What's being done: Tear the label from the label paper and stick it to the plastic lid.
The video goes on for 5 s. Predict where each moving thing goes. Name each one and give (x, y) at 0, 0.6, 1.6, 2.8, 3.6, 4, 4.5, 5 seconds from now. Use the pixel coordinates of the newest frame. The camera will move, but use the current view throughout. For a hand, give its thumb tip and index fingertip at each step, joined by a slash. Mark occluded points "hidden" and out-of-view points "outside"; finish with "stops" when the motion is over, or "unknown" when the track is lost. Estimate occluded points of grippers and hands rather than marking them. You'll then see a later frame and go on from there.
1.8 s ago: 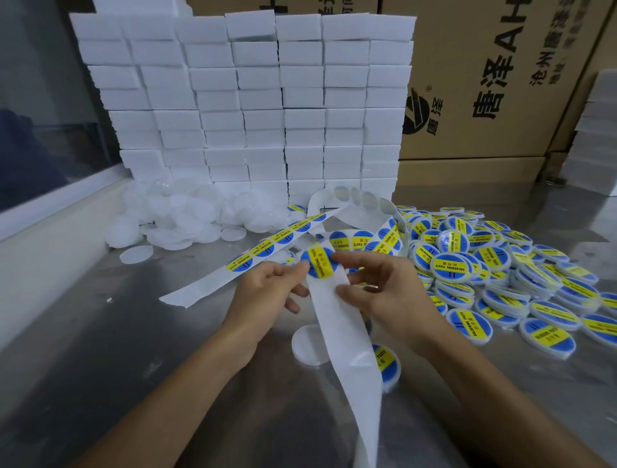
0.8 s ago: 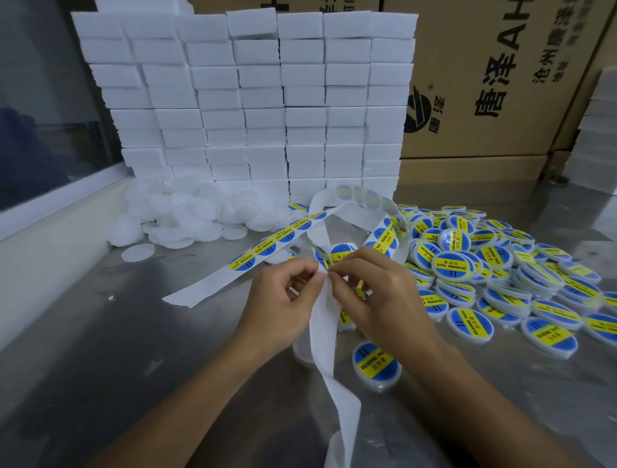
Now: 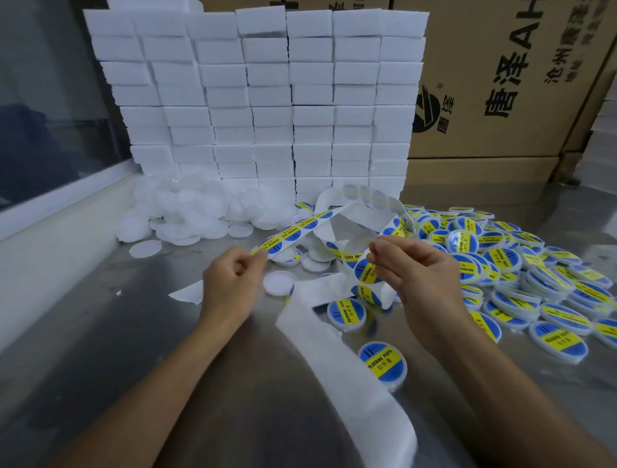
round blue and yellow label: (371, 251) (351, 233) (355, 231) (332, 258) (331, 262) (337, 262) (337, 253) (341, 260)
round translucent plastic lid: (146, 249) (153, 249) (289, 253) (324, 258) (326, 260) (332, 260) (331, 253) (335, 260)
left hand: (261, 251)/(250, 273) (153, 257)/(151, 265) (264, 249)/(267, 244) (313, 267)/(308, 257) (318, 270)/(312, 261) (326, 272)/(320, 262) (326, 270)/(331, 246) (329, 276)/(334, 255)
right hand: (378, 245)/(375, 241) (364, 245)/(370, 228) (363, 247)/(365, 241) (347, 256)/(347, 259) (346, 261)/(346, 263) (347, 258)/(350, 261) (333, 269)/(347, 239) (342, 259)/(350, 246)

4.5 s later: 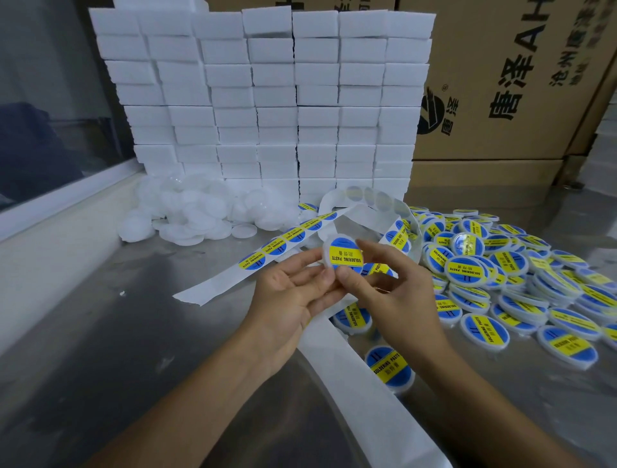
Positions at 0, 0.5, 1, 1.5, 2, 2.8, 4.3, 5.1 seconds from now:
long white label backing strip: (330, 311) (330, 311) (330, 311) (330, 311) (330, 311) (330, 311) (324, 291) (331, 290)
round blue and yellow label: (345, 256) (349, 262) (356, 272) (347, 275) (341, 290) (388, 246) hidden hidden
round translucent plastic lid: (343, 256) (347, 262) (355, 272) (346, 275) (340, 289) (386, 247) hidden hidden
round blue and yellow label: hidden hidden hidden hidden hidden hidden (330, 293) (335, 261)
left hand: (334, 272)/(340, 248) (337, 278)/(342, 257) (347, 285)/(350, 261) (327, 278)/(341, 259) (324, 283)/(342, 263) (344, 282)/(329, 274) (329, 284)/(345, 266) (323, 272)/(330, 274)
right hand: (342, 271)/(354, 241) (350, 261)/(358, 248) (357, 257)/(362, 263) (358, 263)/(362, 264) (343, 268)/(359, 281) (374, 258)/(384, 239) (330, 289)/(325, 257) (343, 278)/(342, 255)

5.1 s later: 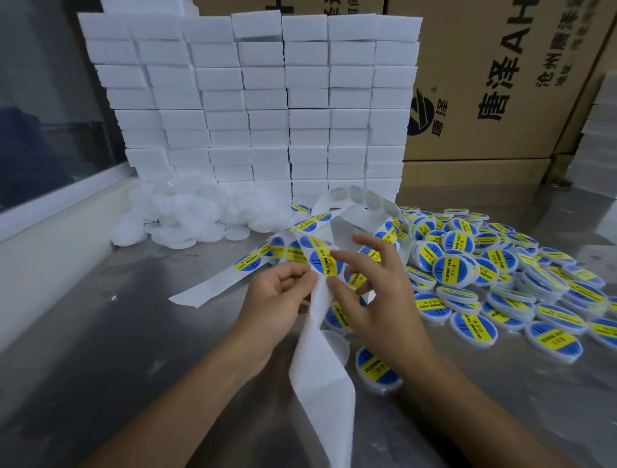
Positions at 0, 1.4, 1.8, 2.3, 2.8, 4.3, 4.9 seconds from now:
long white label backing strip: (319, 290) (289, 283) (313, 300) (315, 309) stops
round blue and yellow label: (325, 262) (371, 249) (344, 247) (354, 244) (364, 243) (342, 226) (318, 264)
round translucent plastic lid: (236, 233) (236, 233) (236, 233) (236, 233) (250, 233) (314, 279) (309, 272)
left hand: (314, 272)/(320, 274) (282, 282)/(282, 282) (301, 287)/(308, 291) (233, 248)/(240, 250) (238, 242)/(240, 246) (300, 281)/(300, 271) (296, 278)/(295, 267)
right hand: (334, 277)/(332, 255) (377, 252)/(371, 253) (359, 256)/(360, 248) (369, 249)/(370, 244) (374, 251)/(375, 248) (339, 269)/(351, 240) (334, 263)/(332, 262)

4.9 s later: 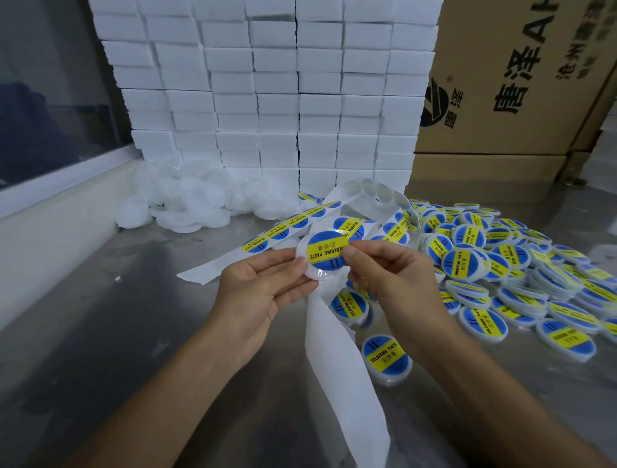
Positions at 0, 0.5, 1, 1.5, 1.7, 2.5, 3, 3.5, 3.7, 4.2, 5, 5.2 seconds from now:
round blue and yellow label: (328, 250) (323, 256) (323, 260) (330, 264) (329, 264) (338, 259) (350, 275) (328, 268) (340, 280) (327, 272) (464, 248) (459, 254)
round translucent plastic lid: (321, 255) (322, 257) (322, 260) (328, 263) (328, 263) (337, 259) (349, 274) (328, 268) (340, 280) (326, 272) (464, 250) (459, 256)
left hand: (304, 264)/(303, 253) (307, 265)/(302, 256) (312, 267)/(303, 255) (315, 270)/(308, 257) (316, 272)/(311, 257) (323, 276)/(337, 247) (326, 286)/(339, 258) (304, 269)/(317, 255) (312, 275)/(327, 262) (300, 266)/(312, 261) (325, 302)/(311, 273) (314, 311)/(312, 282)
right hand: (344, 250)/(342, 249) (340, 256)/(340, 251) (339, 262)/(339, 259) (331, 271)/(342, 265) (333, 269)/(349, 269) (328, 262)/(345, 252) (331, 264)/(370, 275) (327, 284)/(331, 248) (347, 255)/(351, 268) (318, 290)/(330, 248) (452, 241)/(464, 242) (453, 252)/(454, 255)

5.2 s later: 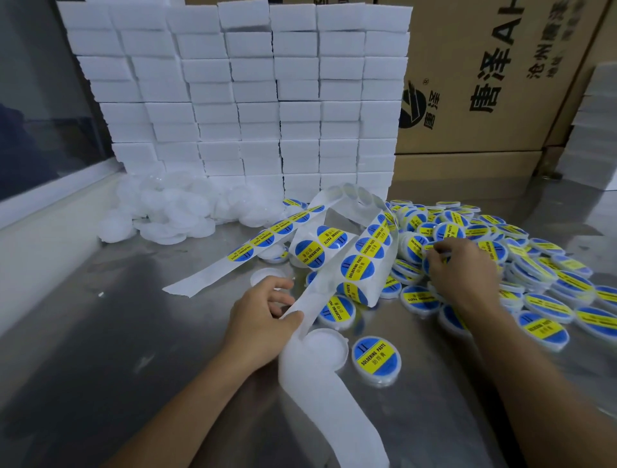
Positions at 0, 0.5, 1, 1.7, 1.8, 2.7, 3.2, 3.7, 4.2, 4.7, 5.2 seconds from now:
long white label backing strip: (314, 297) (315, 295) (306, 295) (292, 297) (291, 299) (295, 286) (292, 289) (299, 298) stops
round blue and yellow label: hidden hidden (313, 287) (311, 269) (312, 267) (318, 268) (344, 230) (321, 244) (330, 232) (345, 233) (346, 229)
round translucent plastic lid: (159, 233) (159, 233) (159, 233) (159, 233) (159, 233) (159, 233) (159, 233) (159, 233) (166, 230) (185, 235) (215, 239)
left hand: (299, 316)/(295, 288) (311, 311)/(302, 307) (300, 300)/(300, 313) (304, 279)/(305, 276) (303, 283)/(308, 275) (293, 278)/(298, 274) (293, 289)/(292, 279) (234, 244)/(237, 254) (182, 246)/(168, 223) (191, 231)/(184, 234) (205, 231)/(207, 230)
right hand: (433, 251)/(434, 254) (336, 262)/(345, 287) (321, 292)/(318, 297) (300, 291)/(299, 263) (300, 288)/(301, 263) (324, 267)/(323, 277) (355, 241)/(352, 243) (335, 251)/(333, 237) (345, 244)/(348, 225) (358, 235)/(361, 225) (352, 239)/(353, 239)

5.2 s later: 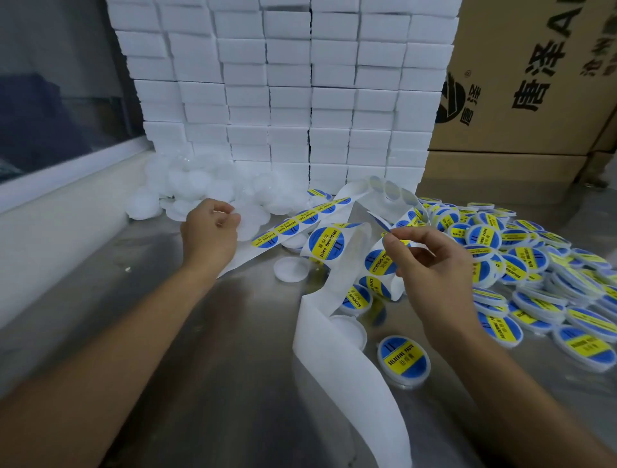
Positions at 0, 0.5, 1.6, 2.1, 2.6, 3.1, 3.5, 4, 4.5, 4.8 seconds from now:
round blue and yellow label: (382, 222) (376, 199) (351, 238) (337, 250) (337, 252) (343, 246) (345, 257) (355, 253) (358, 271) (348, 275)
round translucent plastic lid: (242, 223) (307, 243) (327, 245) (336, 248) (337, 251) (345, 245) (348, 255) (358, 251) (363, 269) (352, 274)
left hand: (232, 215)/(234, 214) (288, 239)/(291, 230) (310, 256)/(306, 245) (319, 259)/(314, 246) (323, 263)/(316, 248) (332, 269)/(333, 245) (326, 260)/(338, 249) (333, 262)/(352, 254) (337, 266)/(355, 261) (326, 261)/(341, 256)
right hand: (387, 233)/(388, 233) (355, 251)/(376, 214) (365, 243)/(362, 246) (353, 251)/(351, 251) (353, 254)/(353, 252) (340, 260)/(359, 239) (358, 248)/(343, 251) (345, 258)/(354, 233) (344, 263)/(357, 258) (360, 250)/(364, 272)

